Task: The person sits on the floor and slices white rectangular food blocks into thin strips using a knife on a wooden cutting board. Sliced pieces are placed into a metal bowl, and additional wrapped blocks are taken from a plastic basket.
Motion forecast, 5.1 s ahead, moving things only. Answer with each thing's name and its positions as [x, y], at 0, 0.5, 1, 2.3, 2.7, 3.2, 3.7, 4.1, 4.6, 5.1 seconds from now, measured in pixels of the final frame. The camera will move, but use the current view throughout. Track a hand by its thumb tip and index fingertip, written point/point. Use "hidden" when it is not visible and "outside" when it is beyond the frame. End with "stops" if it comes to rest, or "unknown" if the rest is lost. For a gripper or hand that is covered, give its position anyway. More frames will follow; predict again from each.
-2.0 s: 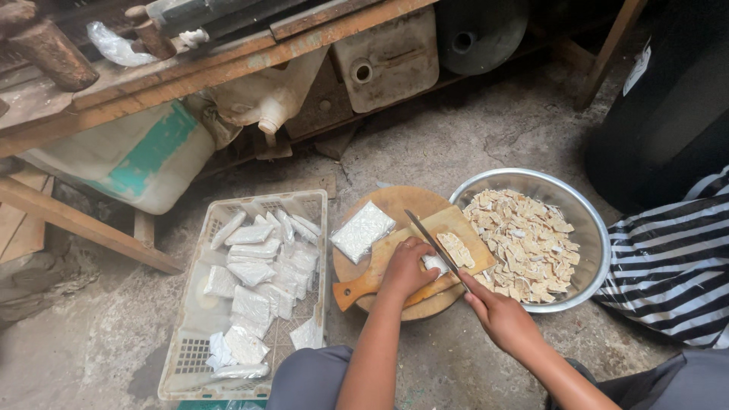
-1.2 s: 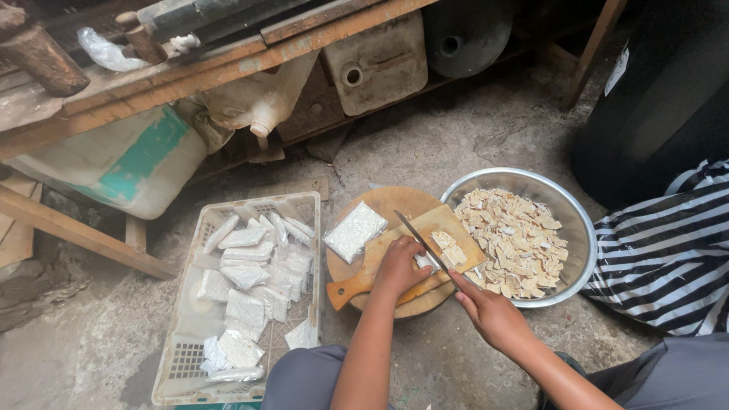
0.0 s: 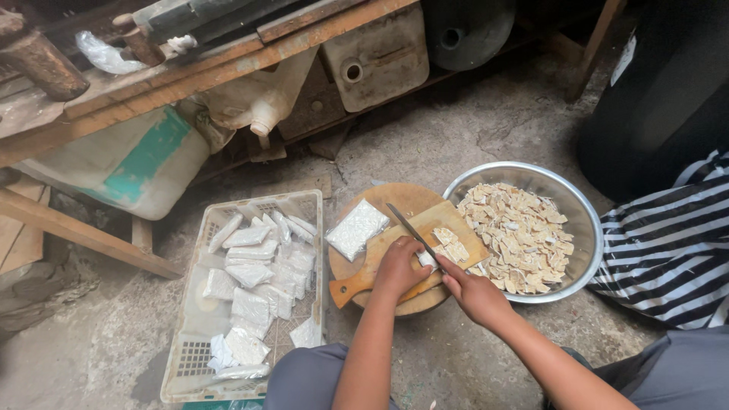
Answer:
kitchen knife: [429, 249] [440, 267] [436, 253] [434, 252] [437, 265] [429, 254] [438, 272] [485, 255] [518, 281] [535, 249]
left hand: [431, 268]/[422, 250] [431, 267]/[422, 252] [430, 264]/[422, 246] [427, 263]/[419, 251] [428, 264]/[418, 253] [428, 263]/[419, 250] [397, 231]/[393, 217] [410, 252]/[393, 230] [410, 257]/[393, 234] [401, 264]/[389, 242]
right hand: [447, 281]/[442, 258] [459, 304]/[452, 276] [449, 278]/[445, 256] [449, 279]/[444, 257] [455, 301]/[449, 272] [440, 280]/[436, 254] [453, 298]/[452, 270] [494, 270]/[493, 250] [519, 295]/[523, 276] [539, 259]/[539, 243]

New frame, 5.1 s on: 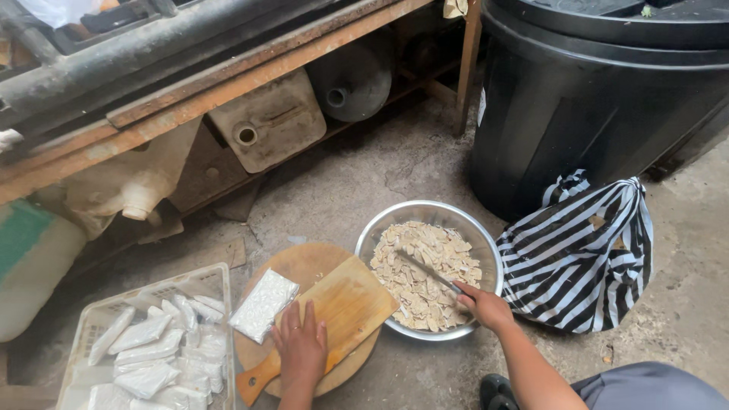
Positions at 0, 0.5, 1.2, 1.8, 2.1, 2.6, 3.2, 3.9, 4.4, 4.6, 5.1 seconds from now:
kitchen knife: [445, 282] [454, 263] [435, 259] [352, 314] [334, 324] [343, 338] [305, 315] [413, 333] [349, 298] [350, 305] [350, 305]
white rectangular tempeh block: [264, 305] [264, 305] [266, 295] [281, 296] [317, 317] [322, 313] [319, 309] [325, 315] [324, 323] [334, 320] [327, 314]
clear plastic wrapper: [264, 305] [264, 305] [266, 295] [280, 297] [316, 319] [321, 314] [317, 310] [322, 317] [321, 326] [330, 323] [320, 310]
left hand: [323, 324]/[308, 302] [317, 326]/[306, 304] [276, 302]/[246, 273] [293, 284]/[276, 282] [330, 319]/[284, 291] [346, 343]/[308, 296] [337, 327]/[306, 291] [340, 319]/[288, 286] [335, 312]/[295, 295] [346, 295]/[327, 282] [297, 278]/[296, 265]
right hand: [450, 293]/[448, 275] [447, 272]/[453, 256] [433, 277]/[433, 273] [360, 332]/[366, 304] [352, 346]/[348, 315] [374, 372]/[362, 340] [322, 328]/[315, 301] [449, 372]/[436, 335] [360, 316]/[348, 287] [339, 294]/[340, 269] [339, 291]/[334, 284]

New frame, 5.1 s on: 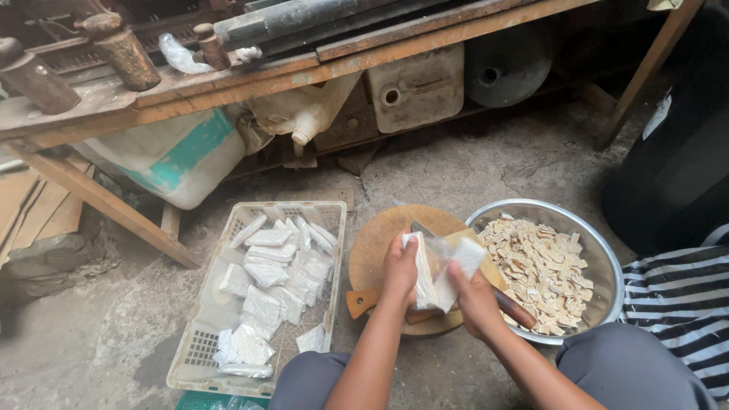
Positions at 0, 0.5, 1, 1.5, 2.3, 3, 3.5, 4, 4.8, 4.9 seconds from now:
white rectangular tempeh block: [439, 273] [388, 254] [428, 277] [418, 269] [424, 281] [422, 279] [422, 279] [422, 278] [435, 274] [433, 276]
clear plastic wrapper: [439, 265] [396, 245] [439, 279] [485, 283] [498, 298] [418, 336] outside hidden hidden hidden
left hand: [414, 234]/[412, 224] [350, 220]/[347, 220] [416, 231]/[417, 232] [417, 238]/[410, 233] [433, 270]/[384, 246] [409, 310]/[412, 280] outside [430, 273]/[378, 237] [439, 301]/[418, 246] [436, 297]/[417, 253]
right hand: [453, 257]/[446, 251] [418, 273]/[427, 253] [434, 234]/[435, 250] [517, 242]/[508, 252] [522, 261]/[515, 272] [488, 269]/[499, 260] [475, 289]/[481, 272] [482, 297]/[487, 271] [489, 306]/[494, 293] [489, 310]/[493, 295]

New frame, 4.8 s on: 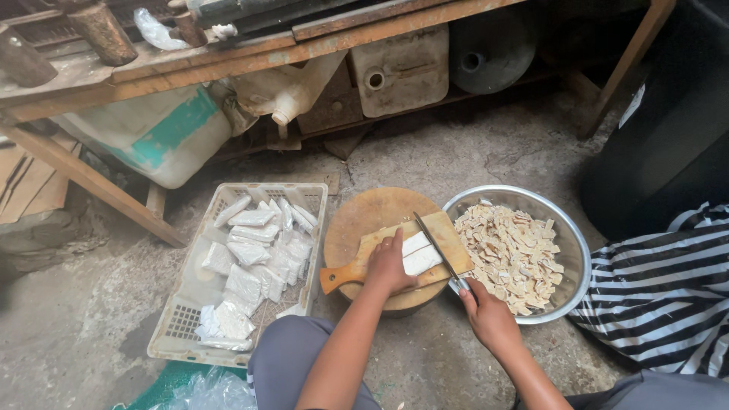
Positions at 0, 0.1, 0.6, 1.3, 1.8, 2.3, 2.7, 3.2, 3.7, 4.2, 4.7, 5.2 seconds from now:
kitchen knife: [449, 266] [447, 268] [447, 270] [438, 265] [442, 265] [434, 252] [438, 263] [437, 254] [434, 259] [437, 258] [432, 255] [431, 262]
left hand: [415, 282]/[398, 229] [412, 279]/[396, 236] [427, 270]/[423, 245] [428, 273]/[426, 250] [430, 272]/[425, 249] [430, 272]/[424, 248] [430, 271]/[425, 249] [429, 271]/[424, 247] [428, 271]/[424, 248] [428, 268]/[423, 248] [427, 271]/[422, 250] [422, 273]/[420, 249]
right hand: [461, 287]/[467, 275] [460, 291]/[467, 277] [458, 296]/[461, 275] [449, 300]/[446, 276] [455, 297]/[452, 272] [441, 276]/[440, 256] [451, 298]/[448, 272] [448, 272]/[445, 255] [445, 296]/[443, 271] [447, 288]/[446, 264] [440, 274]/[439, 253] [443, 296]/[440, 270]

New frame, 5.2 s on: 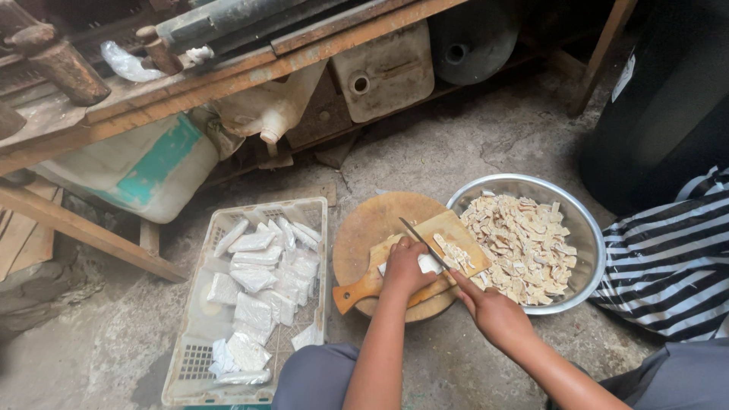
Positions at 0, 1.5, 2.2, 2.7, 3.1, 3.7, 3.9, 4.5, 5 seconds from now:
kitchen knife: [442, 263] [444, 265] [455, 272] [480, 257] [469, 266] [456, 256] [461, 252] [458, 262] [466, 267]
white rectangular tempeh block: [411, 265] [412, 265] [414, 264] [425, 260] [434, 257] [438, 263] [440, 262] [434, 263] [435, 264]
batch of tempeh slices: [454, 253] [454, 253] [459, 253] [489, 255] hidden hidden hidden hidden hidden
left hand: [434, 275]/[427, 250] [435, 275]/[427, 252] [435, 275]/[426, 251] [432, 283]/[413, 224] [448, 273]/[436, 240] [448, 277]/[443, 250] stops
right hand: [459, 297]/[452, 270] [462, 298]/[456, 270] [470, 290]/[464, 270] [489, 283]/[488, 260] [485, 298]/[479, 273] [471, 289]/[466, 266] [471, 271]/[467, 251] [472, 296]/[466, 270] [487, 304]/[480, 278]

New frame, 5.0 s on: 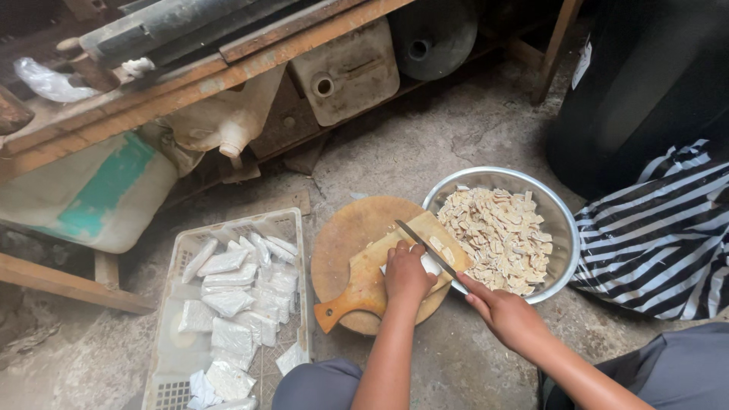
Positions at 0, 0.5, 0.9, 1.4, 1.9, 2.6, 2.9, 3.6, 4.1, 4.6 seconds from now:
kitchen knife: [445, 265] [440, 256] [444, 266] [435, 253] [432, 260] [432, 262] [436, 256] [485, 244] [448, 263] [446, 266]
left hand: [431, 279]/[422, 249] [429, 278]/[421, 250] [432, 277]/[424, 252] [430, 277]/[420, 250] [429, 278]/[421, 252] [430, 277]/[419, 254] [427, 276]/[418, 253] [414, 290]/[406, 253] [422, 279]/[413, 245] [429, 278]/[420, 247]
right hand: [470, 301]/[461, 275] [453, 277]/[447, 257] [468, 302]/[458, 275] [450, 272]/[443, 251] [451, 292]/[443, 267] [456, 299]/[447, 274] [451, 270]/[445, 253] [496, 266]/[496, 245] [469, 296]/[462, 273] [471, 306]/[463, 278]

